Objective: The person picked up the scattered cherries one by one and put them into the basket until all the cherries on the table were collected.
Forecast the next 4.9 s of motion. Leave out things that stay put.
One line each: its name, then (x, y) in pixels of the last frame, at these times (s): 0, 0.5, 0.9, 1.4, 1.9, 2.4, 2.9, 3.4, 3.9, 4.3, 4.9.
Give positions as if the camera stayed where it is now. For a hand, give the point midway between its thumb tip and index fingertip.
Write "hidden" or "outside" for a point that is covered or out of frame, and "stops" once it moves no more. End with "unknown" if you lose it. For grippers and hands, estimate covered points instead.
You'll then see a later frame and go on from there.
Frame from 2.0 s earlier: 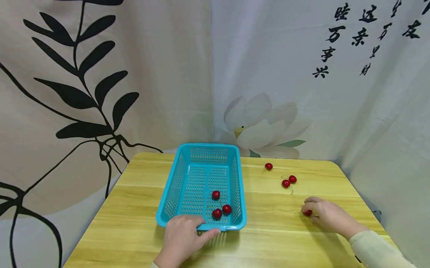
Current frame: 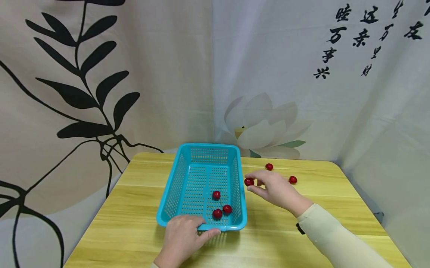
red cherry: (249, 182) (221, 192) (217, 197) (218, 199) (219, 201) (217, 206) stops
right hand: (244, 184) (216, 194) (212, 200) (213, 203) (213, 203) (213, 204) (213, 204) (211, 198) (230, 174) (258, 167) (263, 168)

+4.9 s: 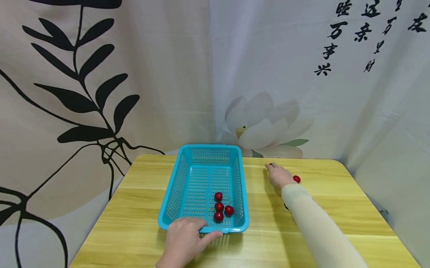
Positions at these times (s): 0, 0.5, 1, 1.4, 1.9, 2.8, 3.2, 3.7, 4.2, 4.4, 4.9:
red cherry: (271, 165) (267, 166) (266, 168) (265, 170) (266, 176) (211, 200) (207, 210) (209, 215) (211, 217) (212, 217) (210, 224)
right hand: (266, 167) (264, 169) (260, 169) (261, 179) (258, 177) (206, 202) (202, 212) (205, 220) stops

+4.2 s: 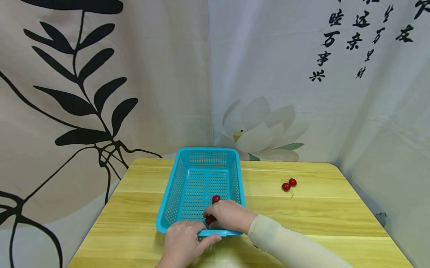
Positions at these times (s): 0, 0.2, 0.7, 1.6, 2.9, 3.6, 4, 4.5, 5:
red cherry: (286, 187) (286, 187) (286, 187) hidden (285, 188) (274, 187) (267, 191) (266, 192) (266, 189)
right hand: (204, 224) (205, 225) (205, 223) (241, 181) (281, 187) (268, 188) (261, 193) (260, 194) (259, 189)

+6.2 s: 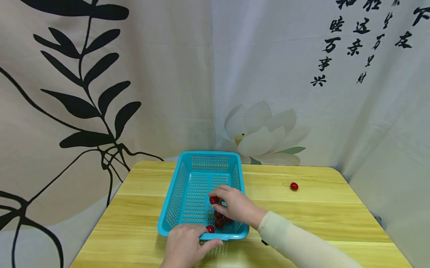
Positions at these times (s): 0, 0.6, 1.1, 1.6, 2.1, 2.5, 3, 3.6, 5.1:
red cherry: (214, 200) (214, 213) (215, 215) (217, 216) (202, 223) stops
right hand: (207, 201) (208, 216) (209, 217) (212, 220) (211, 218) (211, 218) (209, 216) (222, 193) (290, 184)

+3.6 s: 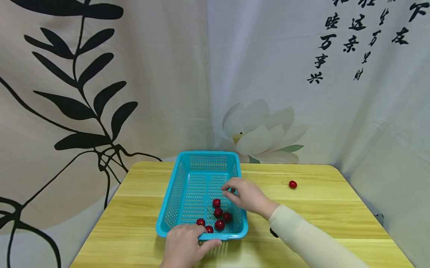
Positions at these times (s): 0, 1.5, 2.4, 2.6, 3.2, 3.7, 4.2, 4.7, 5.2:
red cherry: (292, 185) (293, 185) (289, 187) (288, 187) (282, 193) (278, 194) (274, 188) (253, 176) (225, 186)
right hand: (220, 192) (289, 182) (284, 185) (282, 186) (277, 192) (273, 194) (268, 189) (247, 179) (219, 189)

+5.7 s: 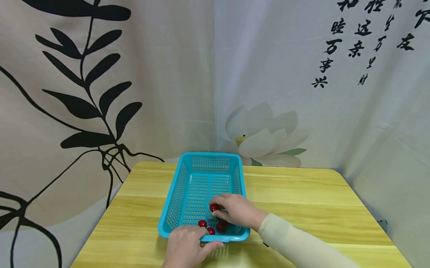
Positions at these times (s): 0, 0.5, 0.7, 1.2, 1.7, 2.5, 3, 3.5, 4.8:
red cherry: (214, 208) (215, 213) (216, 215) (217, 216) (218, 216) (218, 217) (220, 218) hidden hidden
right hand: (209, 209) (210, 215) (210, 216) (212, 218) stops

